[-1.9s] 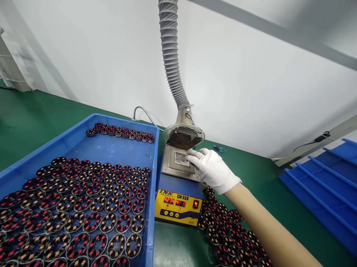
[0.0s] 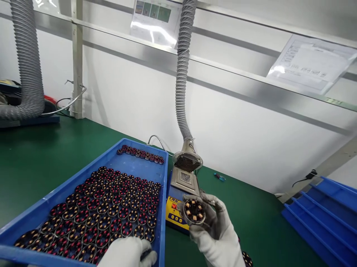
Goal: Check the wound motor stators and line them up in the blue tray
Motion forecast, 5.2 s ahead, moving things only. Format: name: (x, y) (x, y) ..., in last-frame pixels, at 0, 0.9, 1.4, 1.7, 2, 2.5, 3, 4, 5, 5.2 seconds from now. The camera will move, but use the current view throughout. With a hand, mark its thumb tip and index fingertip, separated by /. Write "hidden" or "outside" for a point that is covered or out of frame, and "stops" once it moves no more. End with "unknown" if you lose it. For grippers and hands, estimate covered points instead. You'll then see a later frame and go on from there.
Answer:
copper-wound motor stator: (194, 211) (150, 191) (128, 159) (125, 154) stops
copper-wound motor stator: hidden hidden hidden hidden hidden (211, 252) (210, 228) (211, 244) (197, 226) (198, 227)
left hand: (148, 250)/(148, 259) (130, 240)/(127, 254) (130, 213)/(127, 214) (131, 205)/(129, 207) (132, 234)/(130, 239) (93, 256)/(122, 243) (152, 230)/(154, 217) unknown
right hand: (196, 222)/(200, 203) (147, 182)/(149, 182) (124, 156)/(126, 155) (119, 151)/(121, 151) (126, 165)/(124, 162) (206, 247)/(204, 243) (213, 227)/(209, 217) (224, 245)/(213, 232) (210, 215)/(209, 222) (212, 216)/(213, 222)

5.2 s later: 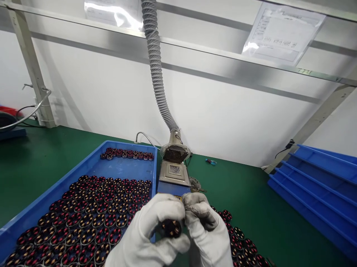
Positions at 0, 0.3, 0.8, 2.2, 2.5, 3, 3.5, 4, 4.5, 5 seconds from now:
copper-wound motor stator: (171, 226) (175, 226) (169, 220) (165, 215) (162, 212) (165, 208) (162, 213) (162, 212) (167, 212) (166, 211)
left hand: (187, 239)/(187, 222) (168, 227)/(182, 208) (186, 230)/(182, 207) (174, 221)/(177, 205) (153, 204)/(159, 208) (149, 200)/(158, 204) (166, 214)/(173, 203) (158, 209)/(165, 206) (167, 223)/(173, 199) (153, 215)/(163, 211)
right hand: (187, 210)/(190, 215) (185, 212)/(188, 214) (194, 224)/(187, 209) (174, 212)/(164, 197) (169, 216)/(161, 199) (174, 209)/(167, 194) (168, 208)/(162, 197) (166, 208)/(166, 194) (176, 202)/(167, 194) (176, 206)/(169, 197)

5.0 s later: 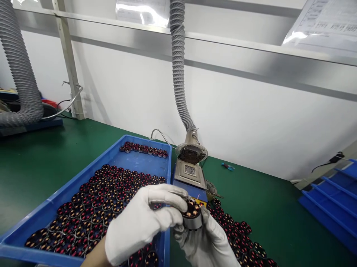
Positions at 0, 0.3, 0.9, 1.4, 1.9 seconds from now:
copper-wound motor stator: (191, 213) (190, 216) (194, 206) (193, 212) (185, 219)
left hand: (177, 214)/(188, 212) (172, 202)/(173, 203) (178, 199)/(180, 180) (186, 201)/(183, 184) (184, 198)/(183, 186)
right hand: (204, 210)/(194, 199) (203, 216)/(189, 197) (185, 210)/(200, 198) (185, 215)/(202, 218) (179, 219)/(192, 220)

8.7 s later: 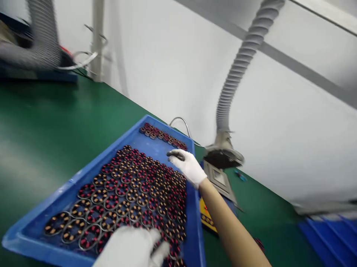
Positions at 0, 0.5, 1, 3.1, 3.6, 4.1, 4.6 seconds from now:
copper-wound motor stator: hidden (236, 251) outside outside outside outside outside
left hand: (161, 238)/(159, 246) (129, 236)/(151, 230) outside/(246, 239) outside outside outside outside
right hand: (170, 157)/(167, 154) (236, 253)/(229, 240) outside/(268, 242) outside unknown

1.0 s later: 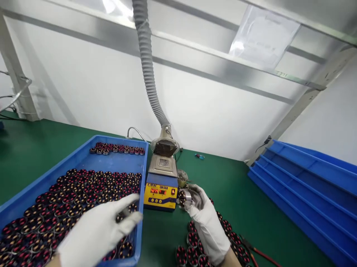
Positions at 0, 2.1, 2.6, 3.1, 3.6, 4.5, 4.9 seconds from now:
copper-wound motor stator: (185, 198) (156, 202) (154, 202) (156, 193) (151, 186) (144, 186) (141, 186)
left hand: (143, 211)/(146, 191) (153, 195)/(157, 191) (149, 205)/(152, 194) (150, 193)/(155, 187) (147, 187)/(154, 175) (135, 173)/(140, 173) (130, 176)/(132, 173)
right hand: (181, 198)/(180, 190) (158, 192)/(164, 199) (167, 193)/(162, 190) (173, 178)/(177, 185) (155, 181)/(153, 172) (152, 185)/(147, 174) (149, 185)/(148, 175)

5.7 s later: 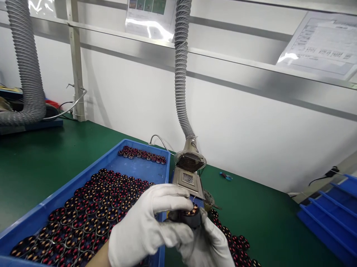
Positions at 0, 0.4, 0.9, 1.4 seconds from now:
copper-wound motor stator: (190, 216) (186, 215) (188, 208) (186, 216)
left hand: (190, 228)/(196, 206) (170, 203)/(178, 197) (175, 200)/(178, 180) (177, 203)/(177, 185)
right hand: (198, 210)/(186, 199) (198, 215)/(183, 201) (178, 214)/(194, 201) (178, 216)/(196, 218)

